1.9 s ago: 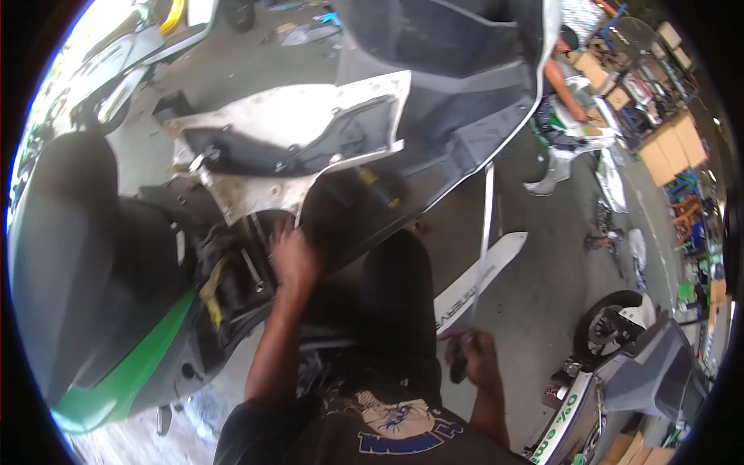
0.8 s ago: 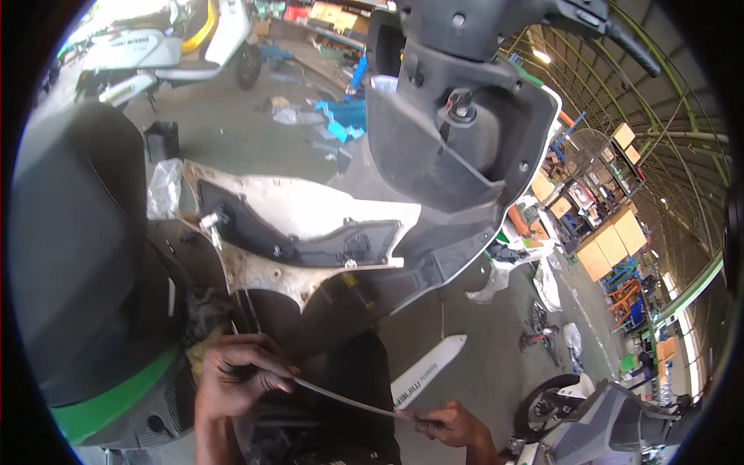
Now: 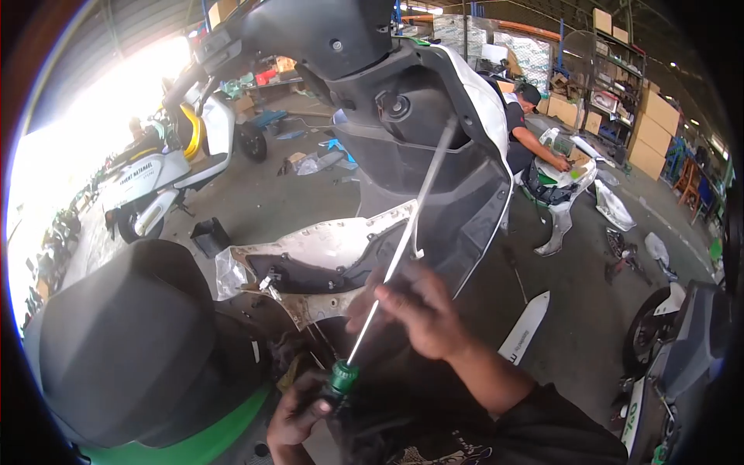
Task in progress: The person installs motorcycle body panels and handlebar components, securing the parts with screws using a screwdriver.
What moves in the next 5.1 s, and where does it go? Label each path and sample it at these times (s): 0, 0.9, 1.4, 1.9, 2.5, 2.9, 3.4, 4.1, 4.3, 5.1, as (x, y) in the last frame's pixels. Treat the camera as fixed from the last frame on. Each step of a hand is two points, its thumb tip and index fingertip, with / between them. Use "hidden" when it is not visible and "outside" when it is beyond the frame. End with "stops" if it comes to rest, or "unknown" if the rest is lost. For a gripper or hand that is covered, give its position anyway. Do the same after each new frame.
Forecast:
green-handled long screwdriver: (381, 296) (338, 267) (322, 259) (318, 230) (331, 212) (339, 216) (348, 200) (333, 196) (337, 192) (338, 185)
left hand: (330, 405)/(332, 379) (269, 360)/(269, 333) (257, 331)/(268, 310) (231, 332)/(217, 301) (227, 303)/(210, 274) (233, 307)/(246, 298) (249, 306)/(236, 263) (226, 283)/(225, 251) (227, 281)/(224, 238) (237, 268)/(231, 231)
right hand: (386, 281)/(376, 281) (399, 184)/(384, 199) (404, 169)/(383, 181) (408, 160)/(396, 164) (417, 153)/(401, 129) (436, 148)/(421, 146) (428, 151)/(416, 143) (426, 146)/(407, 132) (434, 144)/(417, 128) (436, 140)/(423, 129)

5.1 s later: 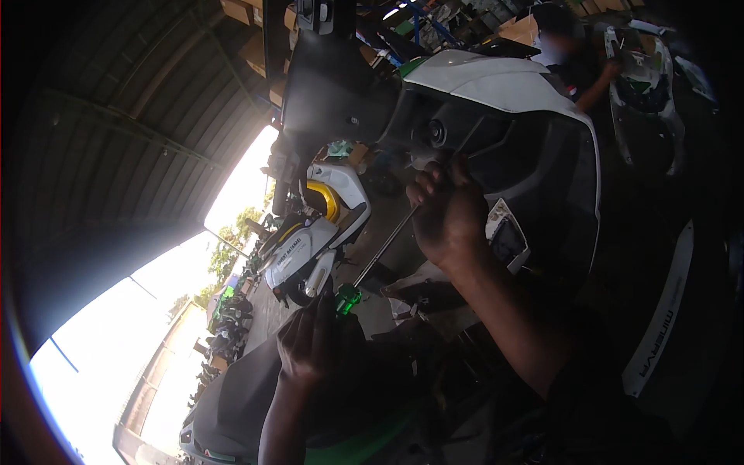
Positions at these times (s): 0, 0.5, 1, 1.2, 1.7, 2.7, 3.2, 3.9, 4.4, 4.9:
green-handled long screwdriver: (389, 242) (388, 240) (397, 237) (396, 235) (347, 287) (656, 346) hidden hidden hidden hidden
white and black body panel: (436, 288) (436, 288) (436, 288) (436, 288) (436, 288) (436, 288) (447, 296) (428, 276) (204, 326) (218, 355)
dirty yellow and black rag: hidden hidden hidden hidden hidden (445, 364) (430, 386) (435, 402) (444, 402) (444, 402)
left hand: (345, 317)/(332, 297) (342, 322)/(320, 295) (358, 320)/(352, 297) (355, 316)/(348, 293) (325, 349)/(319, 327) (455, 395)/(444, 378) (443, 416)/(429, 403) (449, 411)/(424, 401) (167, 406)/(167, 402) (189, 401)/(178, 396)
right hand: (462, 154)/(440, 156) (461, 150)/(441, 147) (466, 151)/(444, 152) (462, 152)/(438, 159) (394, 254)/(382, 254) (638, 349)/(644, 341) (507, 250)/(512, 260) (562, 305)/(542, 283) (240, 317)/(231, 307) (258, 353)/(218, 340)

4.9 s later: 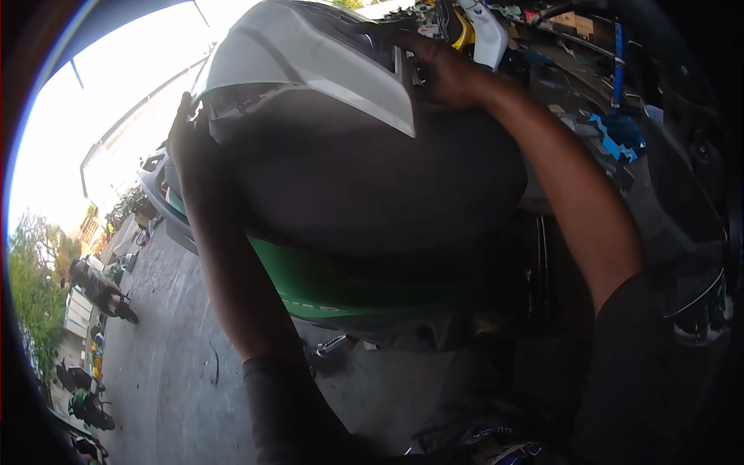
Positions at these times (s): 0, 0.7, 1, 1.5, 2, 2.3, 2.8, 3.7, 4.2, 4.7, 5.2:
yellow-handled long screwdriver: (618, 280) (618, 280) (606, 255) (617, 316) (584, 326) (622, 328) (692, 90) hidden (655, 81) (694, 95) hidden
dirty yellow and black rag: (491, 316) (491, 316) (509, 291) (569, 260) stops
left hand: (203, 110)/(189, 99) (291, 230)/(278, 204) (528, 311)/(533, 280) (527, 270)/(530, 253) (547, 265)/(546, 259) (631, 160)/(626, 164) (570, 4)/(570, 11) (581, 13)/(578, 23) (579, 11)/(579, 20) (577, 13)/(577, 21) (570, 19)/(573, 29)
right hand: (399, 97)/(362, 36) (614, 265)/(622, 245) (612, 298)/(620, 287) (604, 363)/(603, 352) (586, 382)/(593, 369) (625, 393)/(627, 387) unknown

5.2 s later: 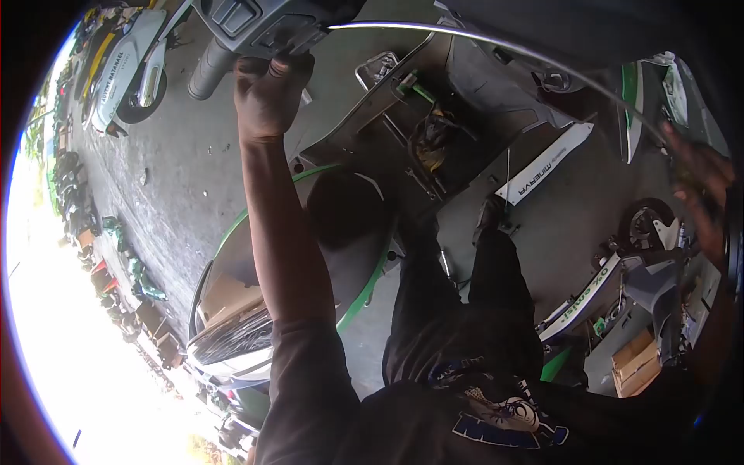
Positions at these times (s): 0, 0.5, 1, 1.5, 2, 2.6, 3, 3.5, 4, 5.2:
yellow-handled long screwdriver: (570, 76) (503, 158) (550, 111) (600, 130) (537, 160) hidden (548, 142) (555, 109) (503, 51) (510, 172)
left hand: (284, 52)/(296, 48) (286, 52)/(291, 40) (287, 54)/(288, 28) (289, 48)/(277, 13) (298, 55)/(268, 12) (300, 59)/(269, 15) (302, 54)/(264, 12) (294, 62)/(250, 13) (302, 58)/(257, 11) (303, 59)/(255, 3)
right hand: (678, 185)/(665, 127) (603, 313)/(596, 257) (648, 232)/(638, 188) (650, 338)/(665, 298) (569, 426)/(560, 409) unknown

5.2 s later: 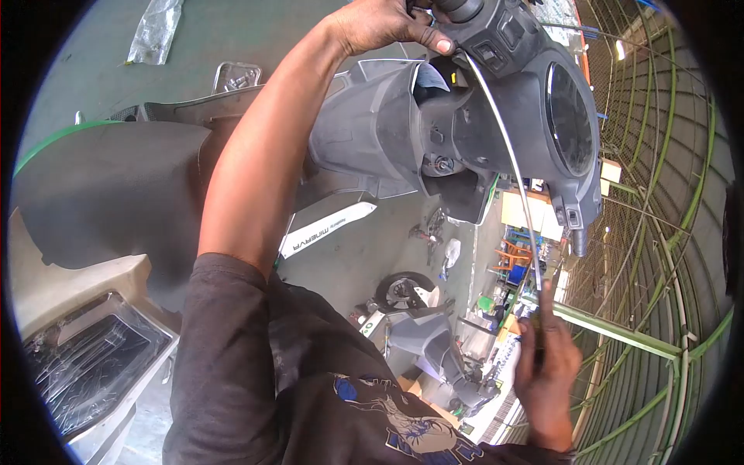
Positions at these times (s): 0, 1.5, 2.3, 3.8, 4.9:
yellow-handled long screwdriver: (523, 200) (360, 180) (394, 238) (213, 203) outside
left hand: (452, 57)/(470, 4) (448, 39)/(438, 28) (389, 31)/outside (398, 13)/outside outside
right hand: (529, 327)/(552, 282) (329, 285)/(327, 270) (388, 345)/(396, 301) (100, 300)/(154, 221) unknown

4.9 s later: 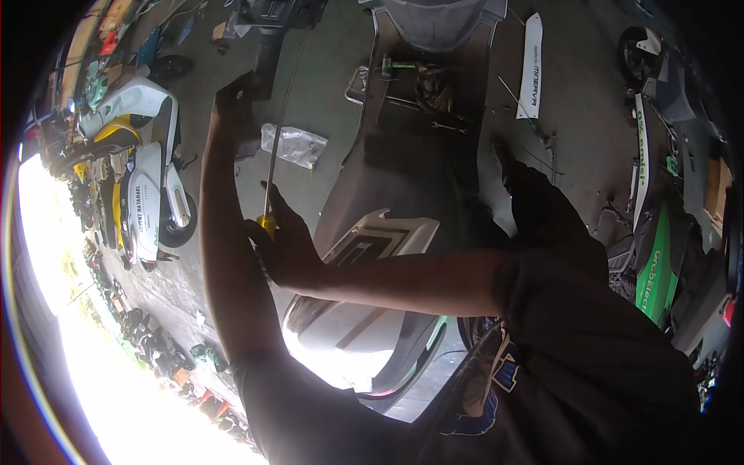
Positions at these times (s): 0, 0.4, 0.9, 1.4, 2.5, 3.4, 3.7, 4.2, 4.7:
yellow-handled long screwdriver: (274, 157) (285, 162) (291, 157) (294, 143) (325, 396) (337, 106) (373, 238) (466, 334) (494, 353)
white and black body panel: (355, 308) (355, 308) (355, 308) (355, 308) (385, 331) (475, 90) (429, 77) (410, 108) (464, 339)
left hand: (255, 78)/(253, 72) (245, 173)/(259, 176) (299, 232)/(294, 227) (300, 225)/(289, 221) (338, 391)/(345, 390) (423, 136)/(437, 144) (445, 241)/(419, 239) (536, 334)/(526, 331) (542, 360)/(530, 364)
right hand: (251, 225)/(268, 180) (261, 213)/(276, 177) (277, 147)/(278, 149) (290, 107)/(281, 115) (405, 305)/(390, 258) (521, 70)/(518, 80) (469, 71)/(471, 68) (454, 99)/(455, 90) (516, 364)/(499, 363)

